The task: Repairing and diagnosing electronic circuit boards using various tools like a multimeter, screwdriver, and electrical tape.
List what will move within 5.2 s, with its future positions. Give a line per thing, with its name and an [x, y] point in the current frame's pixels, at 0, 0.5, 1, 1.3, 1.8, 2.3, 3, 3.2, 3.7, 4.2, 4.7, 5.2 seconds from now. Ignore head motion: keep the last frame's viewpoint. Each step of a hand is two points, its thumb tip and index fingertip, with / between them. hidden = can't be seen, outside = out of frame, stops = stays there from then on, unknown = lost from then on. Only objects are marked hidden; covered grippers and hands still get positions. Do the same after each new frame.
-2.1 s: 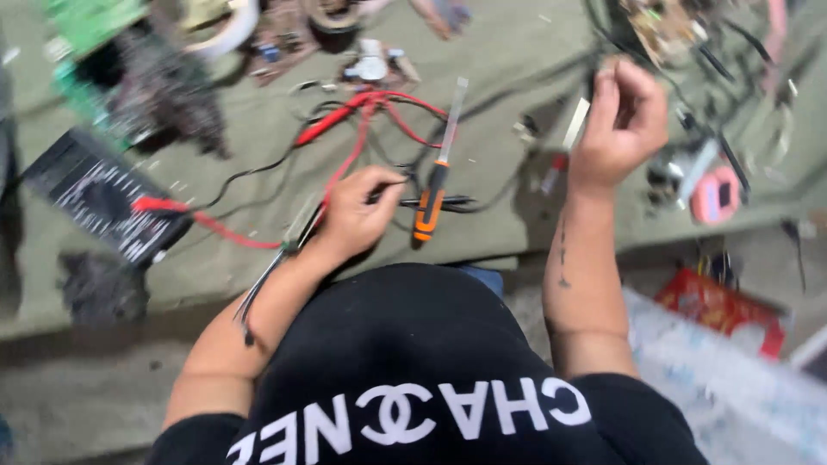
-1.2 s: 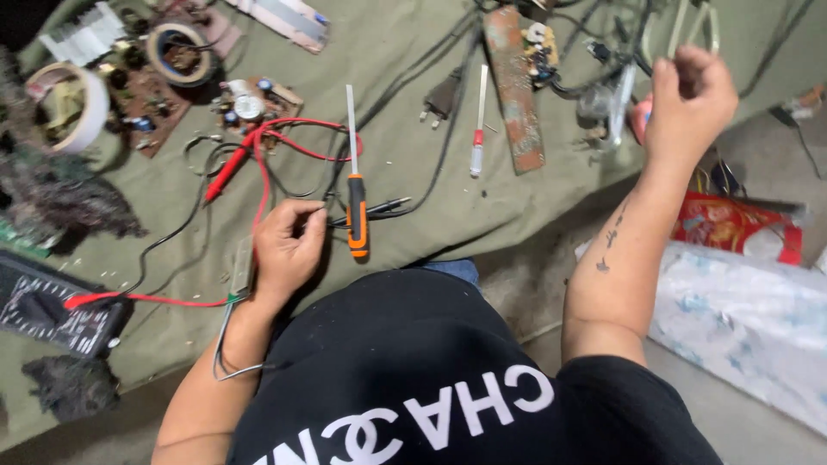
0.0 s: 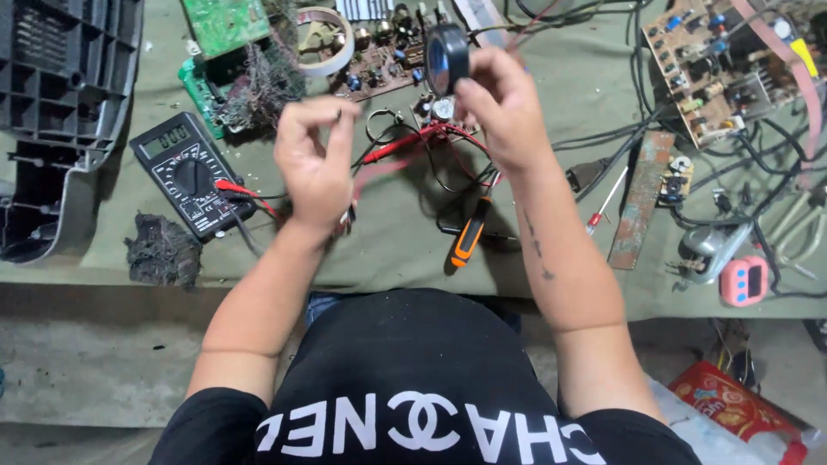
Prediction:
black electrical tape roll: [446, 58] [459, 158] [451, 158] [444, 155] [447, 166] [446, 171] [442, 175] [447, 171] [456, 172] [452, 180] [452, 180] [445, 195]
thin black cable: [344, 114] [440, 148] [431, 147] [426, 147] [419, 146] [431, 188] [418, 174] [428, 193] [425, 181] [425, 183] [425, 186] [429, 180]
small green circuit module with wires: [348, 211] [342, 183] [344, 187] [344, 191] [330, 190] [337, 199] stops
left hand: [351, 116]/[344, 121] [440, 153]/[451, 142] [442, 179]/[443, 175] [442, 191]/[444, 193] [415, 161]/[415, 141] [440, 195]/[436, 193] [430, 186]/[420, 175] [436, 200]/[434, 205] [424, 185]/[426, 179] [438, 192]/[441, 162] [441, 188]/[440, 171] [429, 185]/[431, 177]
right hand: [455, 89]/[457, 83] [451, 184]/[451, 175] [463, 182]/[454, 182] [466, 177]/[456, 162] [444, 192]/[442, 186] [452, 195]/[442, 189] [440, 202]/[436, 196] [448, 204]/[444, 188] [453, 204]/[454, 191] [446, 206]/[443, 198] [441, 208]/[442, 199] [444, 226]/[449, 217]

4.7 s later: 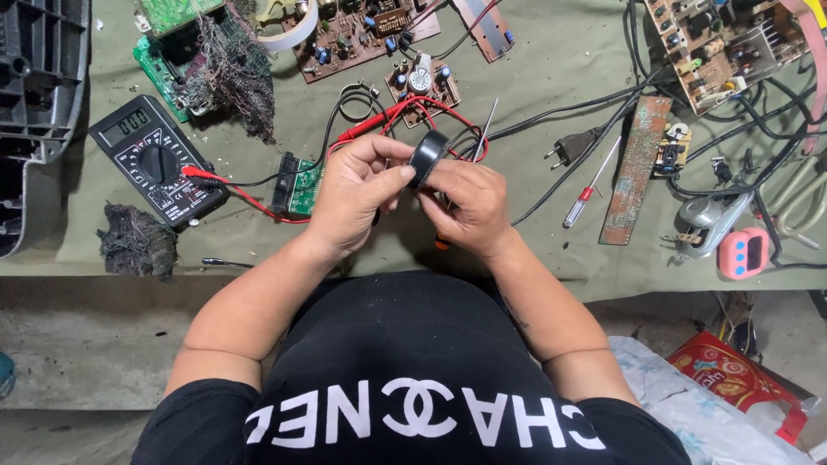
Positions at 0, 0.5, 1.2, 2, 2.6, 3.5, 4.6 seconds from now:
black electrical tape roll: [426, 158] [420, 175] [427, 170] [422, 175] [423, 174] [425, 169] [416, 175]
left hand: [414, 167]/[414, 149] [400, 164]/[402, 156] [401, 168]/[405, 158] [395, 156]/[405, 152] [403, 157]/[410, 154] [397, 161]/[407, 158] [387, 162]/[395, 154]
right hand: [416, 188]/[416, 178] [420, 208]/[425, 198] [422, 199]/[427, 192] [427, 201]/[430, 194] [425, 202]/[428, 194] [429, 200]/[431, 190] [418, 205]/[419, 195]

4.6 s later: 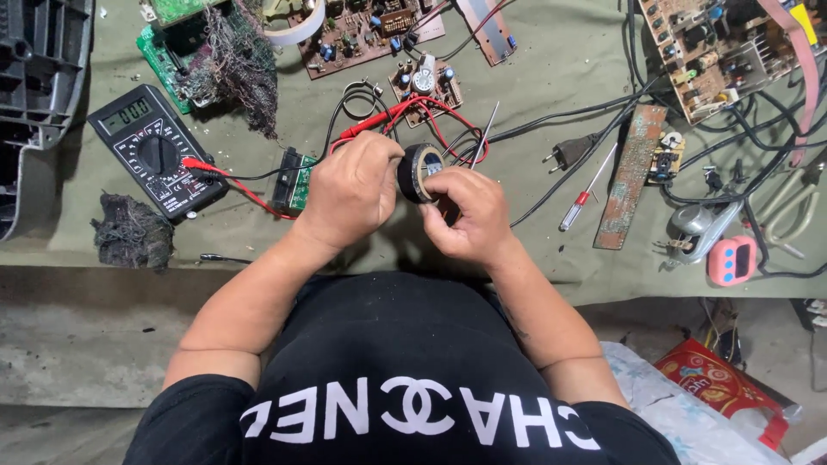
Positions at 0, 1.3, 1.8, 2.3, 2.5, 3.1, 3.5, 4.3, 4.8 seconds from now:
black electrical tape roll: [420, 173] [413, 179] [407, 183] [413, 205] [423, 198] [434, 197] [422, 174] [426, 177] [436, 174]
thin black cable: [397, 154] [393, 150] [386, 149] [386, 173] [387, 162] [410, 175] [411, 161] [418, 167] [417, 169]
orange and black screwdriver: [451, 213] [451, 213] [451, 213] [451, 213] [451, 213] [451, 213] [502, 198] [536, 196] [536, 196]
left hand: [392, 159]/[399, 151] [393, 150]/[395, 158] [380, 141]/[382, 151] [383, 171]/[392, 164] [364, 169]/[392, 160] [416, 186]/[419, 175] [411, 163]/[410, 158] [416, 168]/[416, 163] [409, 168]/[412, 165]
right hand: [421, 202]/[422, 193] [418, 207]/[420, 196] [412, 212]/[413, 200] [435, 228]/[430, 220] [452, 225]/[444, 215] [468, 174]/[437, 183] [415, 205]/[432, 167] [407, 190]/[418, 139] [409, 182]/[417, 149]

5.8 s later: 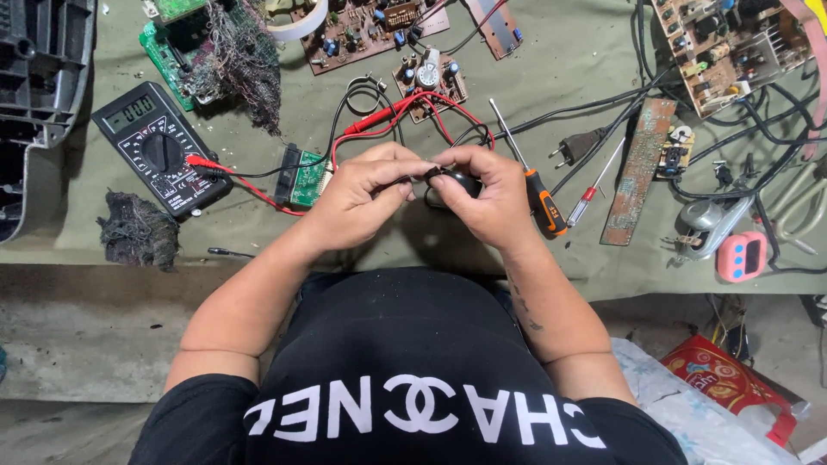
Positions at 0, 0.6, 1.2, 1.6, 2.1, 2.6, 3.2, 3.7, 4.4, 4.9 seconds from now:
black electrical tape roll: [455, 185] [471, 175] [485, 131] [476, 131] [464, 162] [454, 177] [453, 168] [454, 170] [451, 173] [447, 173]
thin black cable: [420, 176] [429, 165] [425, 156] [426, 157] [403, 136] [420, 162] [421, 153] [422, 153] [421, 161] [418, 173]
left hand: [408, 185]/[434, 165] [422, 170]/[440, 146] [405, 147]/[432, 118] [396, 150]/[430, 146] [389, 142]/[400, 137] [419, 160]/[422, 153] [412, 156]/[425, 146] [415, 158]/[425, 149] [418, 156]/[417, 175] [420, 165]/[404, 174]
right hand: [435, 177]/[434, 162] [450, 168]/[449, 160] [499, 130]/[502, 105] [484, 138]/[495, 107] [474, 153]/[478, 145] [429, 166]/[431, 161] [428, 157]/[434, 153] [428, 156]/[437, 153] [423, 166]/[429, 160] [419, 183]/[429, 154]

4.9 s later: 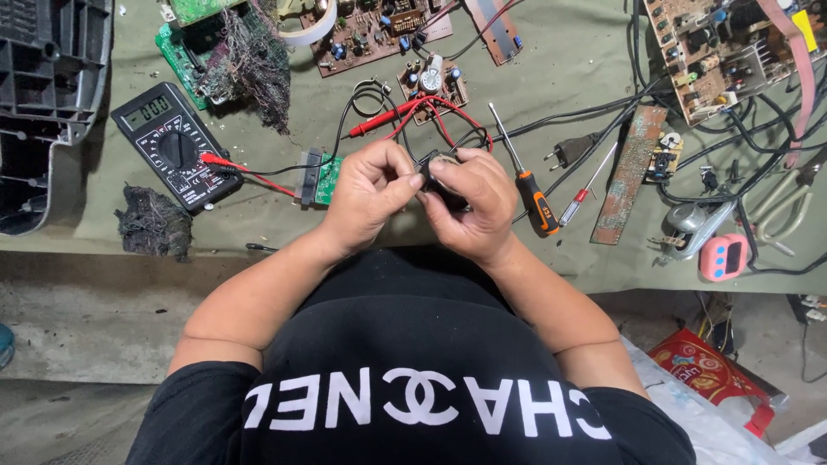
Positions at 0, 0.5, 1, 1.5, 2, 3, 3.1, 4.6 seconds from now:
black electrical tape roll: [446, 182] [447, 186] [456, 183] [452, 187] [457, 191] [445, 188] [445, 187] [429, 167]
left hand: [421, 173]/[407, 181] [413, 177]/[410, 164] [425, 190]/[427, 181] [418, 184]/[423, 176] [419, 184]/[425, 185] [409, 175]/[410, 187] [410, 177]/[410, 183] [413, 177]/[418, 185]
right hand: [421, 191]/[431, 165] [422, 194]/[426, 182] [433, 192]/[438, 175] [431, 188]/[433, 180] [436, 186]/[440, 183] [425, 176]/[424, 173] [424, 177]/[424, 173] [416, 189]/[434, 152]

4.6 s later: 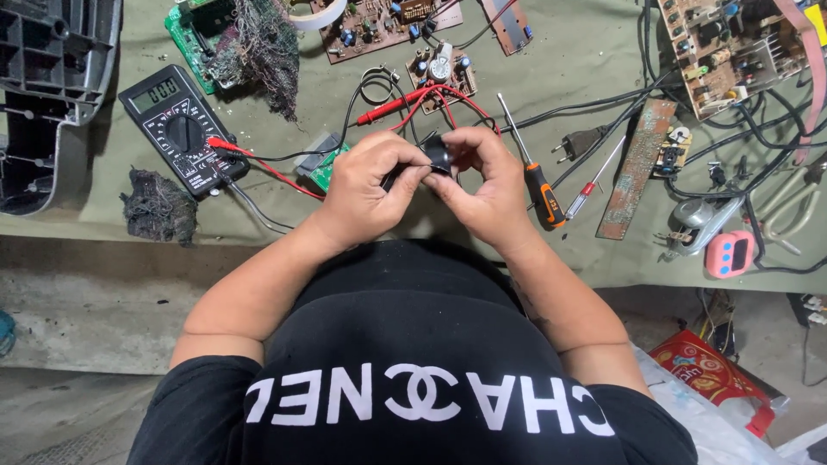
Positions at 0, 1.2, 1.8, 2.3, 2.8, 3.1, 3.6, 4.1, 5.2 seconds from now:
black electrical tape roll: [439, 154] [459, 150] [455, 143] [455, 138] [457, 159] [456, 169] [434, 200] [435, 204] [445, 201]
thin black cable: [428, 168] [446, 192] [439, 182] [439, 173] [427, 152] [425, 149] [430, 156] [431, 163] [439, 169]
left hand: [424, 161]/[428, 169] [436, 187]/[440, 186] [433, 174]/[432, 180] [427, 172]/[434, 181] [416, 150]/[425, 158] [415, 151]/[425, 148] [418, 152]/[426, 155] [420, 161]/[423, 162] [433, 168]/[438, 173]
right hand: [425, 176]/[445, 138] [456, 157]/[466, 112] [453, 160]/[469, 111] [459, 155]/[471, 110] [458, 197]/[494, 148] [450, 210]/[485, 157] [417, 241]/[442, 213] [426, 234]/[436, 227] [440, 225]/[448, 221]

